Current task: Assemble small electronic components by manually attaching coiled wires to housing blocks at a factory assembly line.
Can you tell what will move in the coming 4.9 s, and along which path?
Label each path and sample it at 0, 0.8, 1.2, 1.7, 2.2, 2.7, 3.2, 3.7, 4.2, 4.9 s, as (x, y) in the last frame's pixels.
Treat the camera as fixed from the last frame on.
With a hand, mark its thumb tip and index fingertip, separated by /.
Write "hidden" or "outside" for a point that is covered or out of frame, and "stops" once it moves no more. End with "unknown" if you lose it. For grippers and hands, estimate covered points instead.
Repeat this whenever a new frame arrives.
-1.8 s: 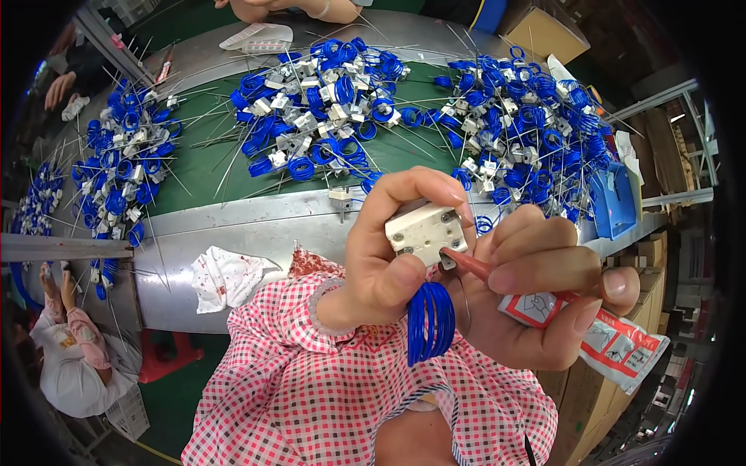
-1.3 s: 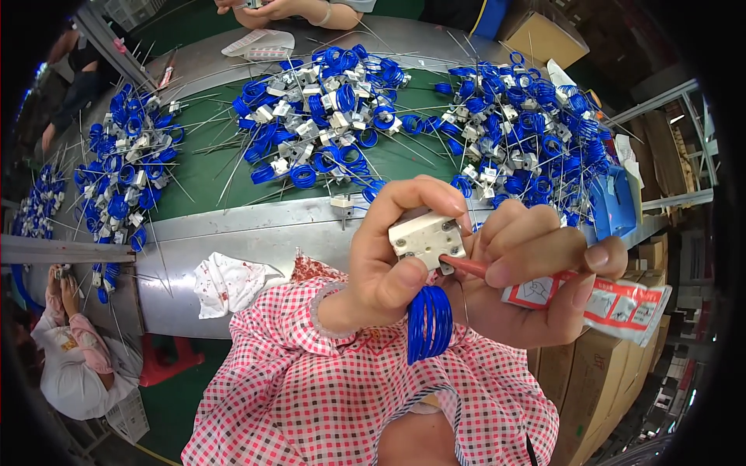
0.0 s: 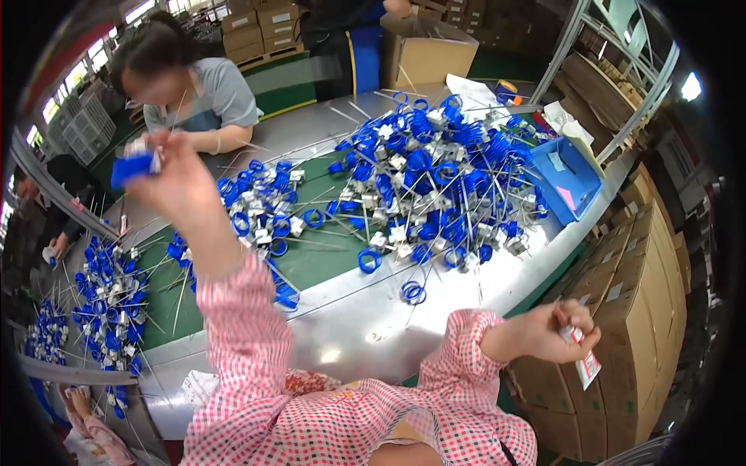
red and silver glue tube: (579, 349) (576, 353) (566, 370) (549, 363) (525, 313) (535, 321) (464, 313) (281, 400) (268, 388) (252, 401)
white block with blue coil: hidden hidden hidden hidden (93, 320) (142, 312) (196, 339) (243, 338) stops
left hand: (126, 174)/(143, 139) (371, 100)/(368, 94) (168, 242)/(170, 237) (199, 258)/(194, 243) (76, 312)/(84, 299) (151, 324)/(130, 295) (173, 329)/(201, 314) (218, 279)/(248, 321) (227, 277)/(260, 319) (219, 284)/(258, 315)
right hand: (596, 334)/(584, 325) (582, 330)/(582, 325) (560, 338)/(559, 334) (548, 331)/(552, 322) (513, 279)/(511, 279) (526, 289)/(524, 287) (449, 277)/(447, 271) (303, 399)/(262, 364) (274, 377)/(252, 343) (259, 390)/(242, 354)

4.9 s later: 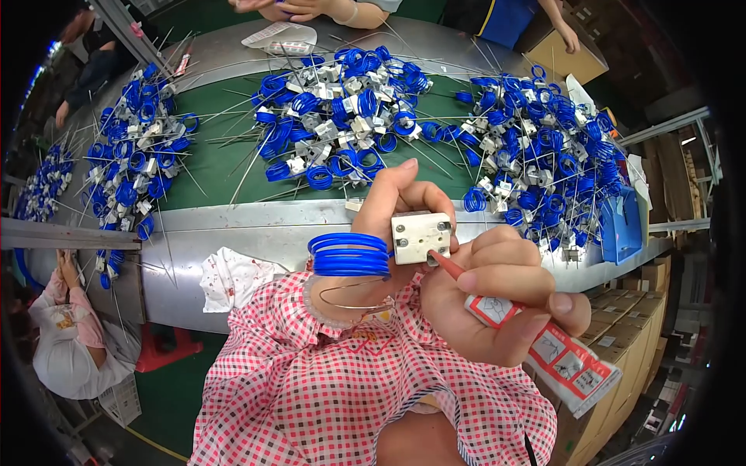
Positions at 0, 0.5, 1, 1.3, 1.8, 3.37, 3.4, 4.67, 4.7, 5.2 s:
red and silver glue tube: (545, 343) (564, 289) (619, 334) (591, 368) (597, 335) (595, 285) (597, 289) (590, 250) (590, 257) (575, 319)
white block with blue coil: (420, 239) (407, 247) (464, 165) (615, 60) hidden hidden hidden hidden hidden hidden
white block with blue coil: hidden hidden hidden hidden hidden (297, 145) (312, 158) (390, 216) (397, 219) (436, 242)
left hand: (404, 156)/(449, 218) (402, 156)/(440, 226) (466, 101)/(496, 142) (613, 33)/(620, 53) (571, 86)/(565, 75) (307, 152)/(316, 121) (330, 174)/(335, 130) (361, 133)/(410, 209) (375, 137)/(420, 216) (411, 153)/(455, 246)
right hand: (547, 327)/(582, 284) (544, 257)/(548, 226) (633, 327)/(639, 309) (605, 353)/(603, 343) (608, 318)/(606, 311) (599, 257)/(597, 257) (600, 258)/(597, 258) (600, 218)/(595, 208) (599, 230)/(596, 215) (580, 313)/(596, 275)

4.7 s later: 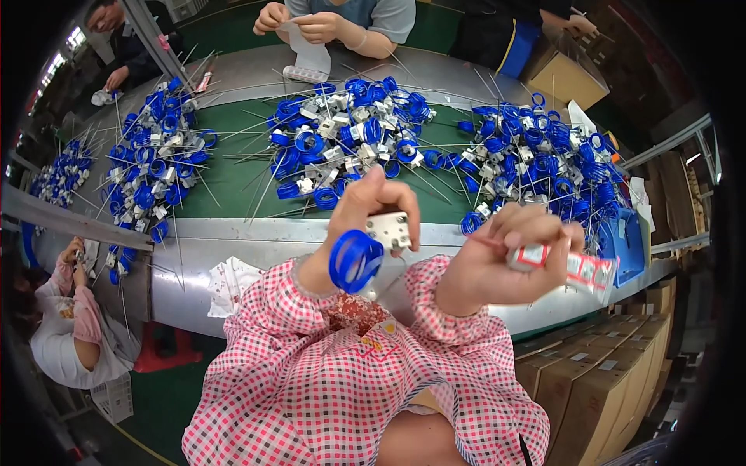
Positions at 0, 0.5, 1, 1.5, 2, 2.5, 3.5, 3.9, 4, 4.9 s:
red and silver glue tube: (564, 264) (540, 315) (533, 321) (519, 329) (530, 294) (528, 270) (522, 265) (510, 271) (507, 266) (592, 369)
white block with blue coil: (386, 233) (416, 251) (416, 257) (415, 255) (414, 255) (409, 255) (403, 249) (391, 245) (388, 243) (573, 22)
left hand: (369, 161)/(408, 232) (395, 174)/(436, 257) (393, 187)/(439, 261) (390, 185)/(437, 260) (391, 188)/(434, 266) (394, 198)/(429, 262) (379, 183)/(423, 262) (359, 177)/(415, 259) (356, 173)/(414, 256) (575, 28)/(566, 21)
right hand: (572, 239)/(568, 225) (546, 310)/(557, 273) (531, 317)/(547, 278) (514, 328)/(536, 287) (533, 296)/(533, 262) (525, 262)/(524, 236) (509, 258)/(511, 226) (499, 269)/(503, 234) (490, 261)/(498, 229) (603, 355)/(599, 351)

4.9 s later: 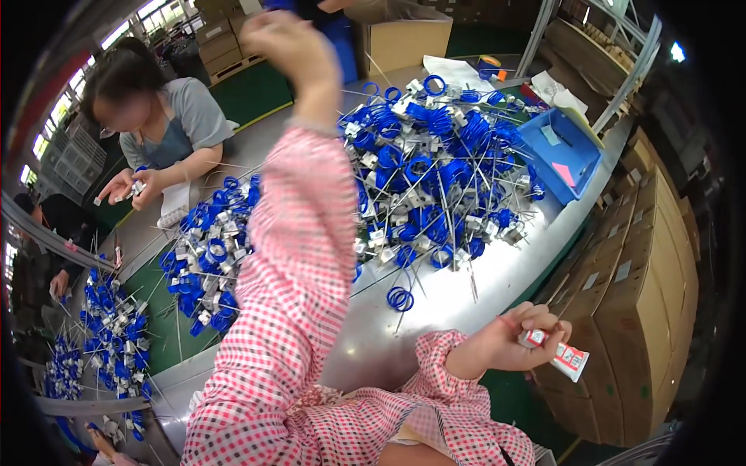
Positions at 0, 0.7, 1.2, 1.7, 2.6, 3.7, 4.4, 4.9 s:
red and silver glue tube: (557, 351) (527, 349) (427, 382) (469, 344) (469, 305) (357, 439) (261, 419) (230, 405)
white block with blue coil: hidden hidden hidden (188, 236) (146, 288) (193, 371) (232, 377) (242, 373)
left hand: (282, 14)/(273, 16) (209, 169)/(209, 168) (234, 251)/(220, 224) (216, 261)/(208, 239) (143, 295)/(136, 278) (190, 399)/(213, 328) (186, 335)/(270, 372) (205, 331)/(271, 364)
right hand: (564, 326)/(558, 323) (523, 321)/(524, 308) (406, 347)/(409, 338) (447, 309)/(451, 309) (450, 278)/(447, 283) (366, 417)/(338, 397) (277, 415)/(233, 386) (238, 399)/(209, 369)

